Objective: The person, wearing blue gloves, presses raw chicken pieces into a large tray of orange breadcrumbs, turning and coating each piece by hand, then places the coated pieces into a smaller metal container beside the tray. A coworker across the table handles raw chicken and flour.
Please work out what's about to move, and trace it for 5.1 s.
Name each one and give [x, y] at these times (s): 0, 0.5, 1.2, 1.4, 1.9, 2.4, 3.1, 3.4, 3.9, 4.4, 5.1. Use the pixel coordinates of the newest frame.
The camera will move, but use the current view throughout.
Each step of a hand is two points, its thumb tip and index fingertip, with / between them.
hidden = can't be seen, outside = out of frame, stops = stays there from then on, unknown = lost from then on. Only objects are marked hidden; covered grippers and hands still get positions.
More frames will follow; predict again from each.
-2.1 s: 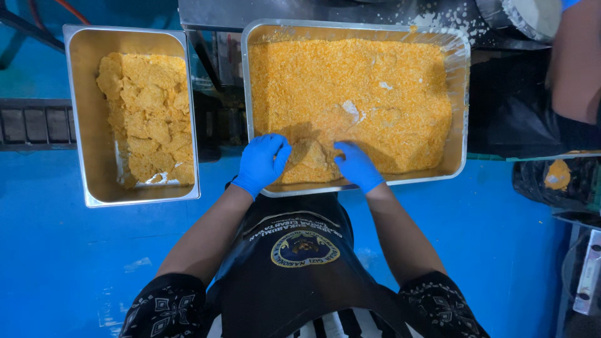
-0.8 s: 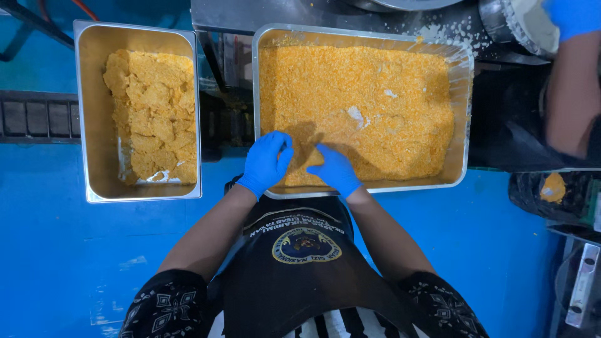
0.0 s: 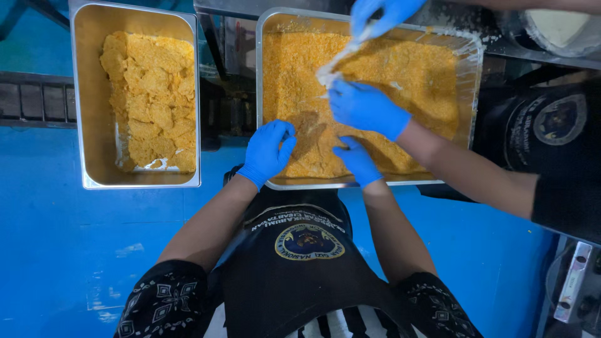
breaded chicken piece: [329, 150] [314, 147] [317, 142] [317, 145] [326, 148] [325, 141] [322, 130] [379, 123] [226, 105] hidden hidden
left hand: [294, 140]/[291, 134] [294, 140]/[291, 133] [293, 140]/[291, 133] [292, 139]/[290, 133] [290, 139]/[287, 133] [289, 140]/[285, 132] [297, 146]/[295, 140] [315, 172]/[309, 166] [326, 164]/[318, 161] [314, 167]/[308, 167] [292, 166]/[289, 166]
right hand: [334, 149]/[336, 137] [289, 162]/[298, 125] [314, 145]/[315, 132] [328, 143]/[327, 130] [339, 146]/[336, 139] [284, 163]/[285, 128] [323, 141]/[327, 129] [369, 127]/[373, 116] [244, 99]/[240, 88] [321, 150]/[325, 130] [300, 168]/[305, 147]

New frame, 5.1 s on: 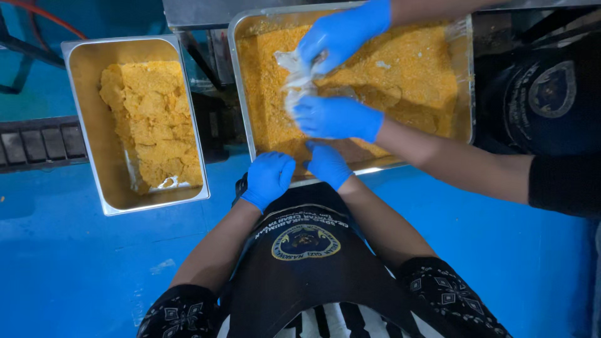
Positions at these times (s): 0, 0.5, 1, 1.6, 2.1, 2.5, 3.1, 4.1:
battered chicken piece: [298, 101] [298, 101] [298, 101] [298, 101] [298, 101] [283, 119] [284, 125] [292, 129]
right hand: [305, 164]/[307, 143] [309, 136]/[306, 130] [300, 145]/[300, 131] [308, 123]/[308, 112] [286, 118]/[300, 117] [290, 129]/[303, 120] [310, 147]/[319, 119] [289, 152]/[288, 117]

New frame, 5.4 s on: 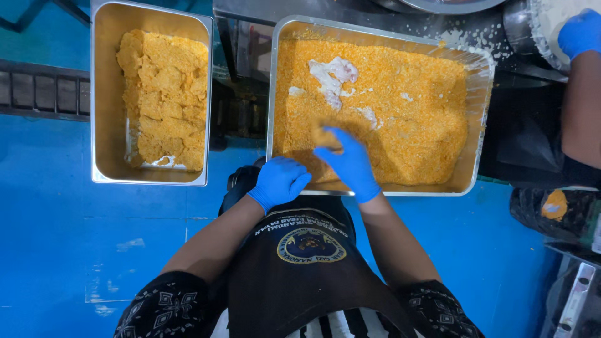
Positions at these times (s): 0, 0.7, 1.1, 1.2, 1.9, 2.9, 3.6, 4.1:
battered chicken piece: [324, 139] [307, 138] [305, 139] [305, 140] [325, 137] [251, 115] hidden hidden
left hand: [309, 178]/[302, 179] [310, 181]/[303, 181] [310, 183]/[304, 181] [310, 183]/[305, 180] [313, 181]/[306, 182] [329, 172]/[315, 177] [313, 181]/[304, 181] [305, 175]/[295, 178]
right hand: [322, 150]/[331, 132] [312, 147]/[333, 124] [292, 159]/[300, 126] [293, 162]/[293, 129] [311, 151]/[317, 132] [266, 113]/[266, 105] [309, 166]/[314, 146] [315, 118]/[317, 105]

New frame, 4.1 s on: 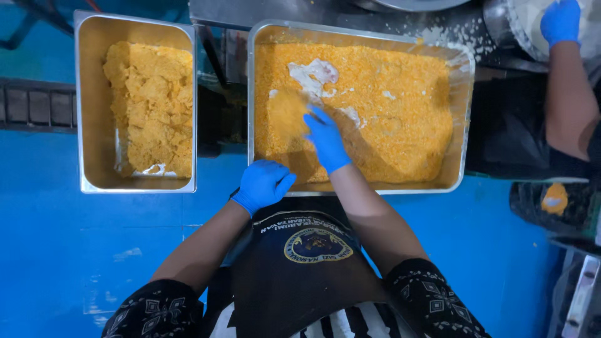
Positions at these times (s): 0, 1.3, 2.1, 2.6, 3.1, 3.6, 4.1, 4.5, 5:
battered chicken piece: [313, 97] [311, 93] [310, 112] [310, 112] [320, 113] [292, 129] [298, 150] [289, 147] [296, 155]
right hand: [302, 121]/[304, 107] [294, 109]/[300, 86] [303, 152]/[320, 137] [304, 140]/[298, 140] [308, 137]/[310, 101] [306, 143]/[307, 122] [305, 153]/[302, 140] [284, 168]/[272, 137] [292, 151]/[299, 134]

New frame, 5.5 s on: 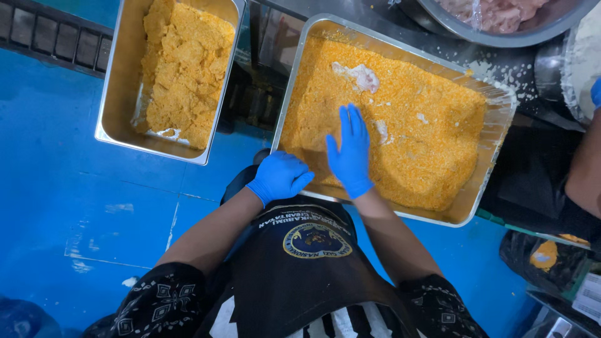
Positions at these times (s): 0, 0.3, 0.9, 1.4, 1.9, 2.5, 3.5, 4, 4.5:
battered chicken piece: [315, 143] [317, 143] [318, 155] [363, 125] hidden hidden hidden hidden hidden
battered chicken piece: [344, 71] [344, 71] [344, 71] [344, 71] [344, 71] [344, 71] [336, 131] [329, 144] [320, 132]
left hand: [311, 177]/[301, 178] [311, 179]/[302, 179] [315, 176]/[303, 177] [327, 174]/[314, 178] [322, 177]/[310, 179] [306, 179]/[293, 181] [310, 177]/[297, 181] stops
right hand: [322, 143]/[332, 117] [298, 159]/[302, 126] [322, 141]/[324, 140] [354, 128]/[362, 130] [299, 117]/[302, 93] [324, 139]/[326, 127] [330, 140]/[331, 121] [326, 156]/[344, 136] [320, 129]/[343, 107]

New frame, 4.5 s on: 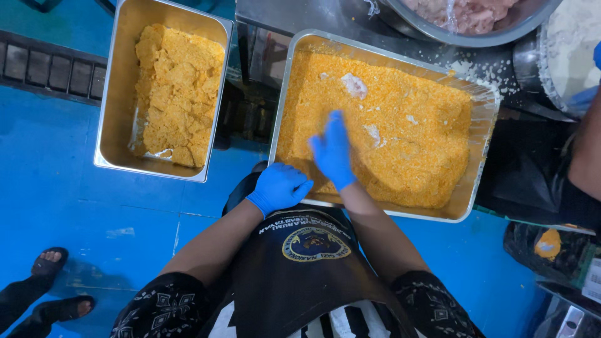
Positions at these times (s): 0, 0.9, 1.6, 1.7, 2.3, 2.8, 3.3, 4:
battered chicken piece: [315, 141] [332, 136] [326, 156] [320, 163] [313, 143] [333, 132] [364, 128] hidden
left hand: [310, 186]/[298, 189] [312, 185]/[300, 189] [313, 186]/[302, 188] [314, 187]/[302, 189] [315, 187]/[305, 188] [318, 184]/[306, 187] [328, 182]/[316, 185] [317, 186]/[311, 186]
right hand: [315, 138]/[335, 115] [318, 140]/[324, 114] [325, 165]/[331, 153] [330, 156]/[325, 154] [295, 153]/[305, 120] [325, 128]/[324, 128] [357, 124]/[365, 113] [314, 168]/[323, 146]

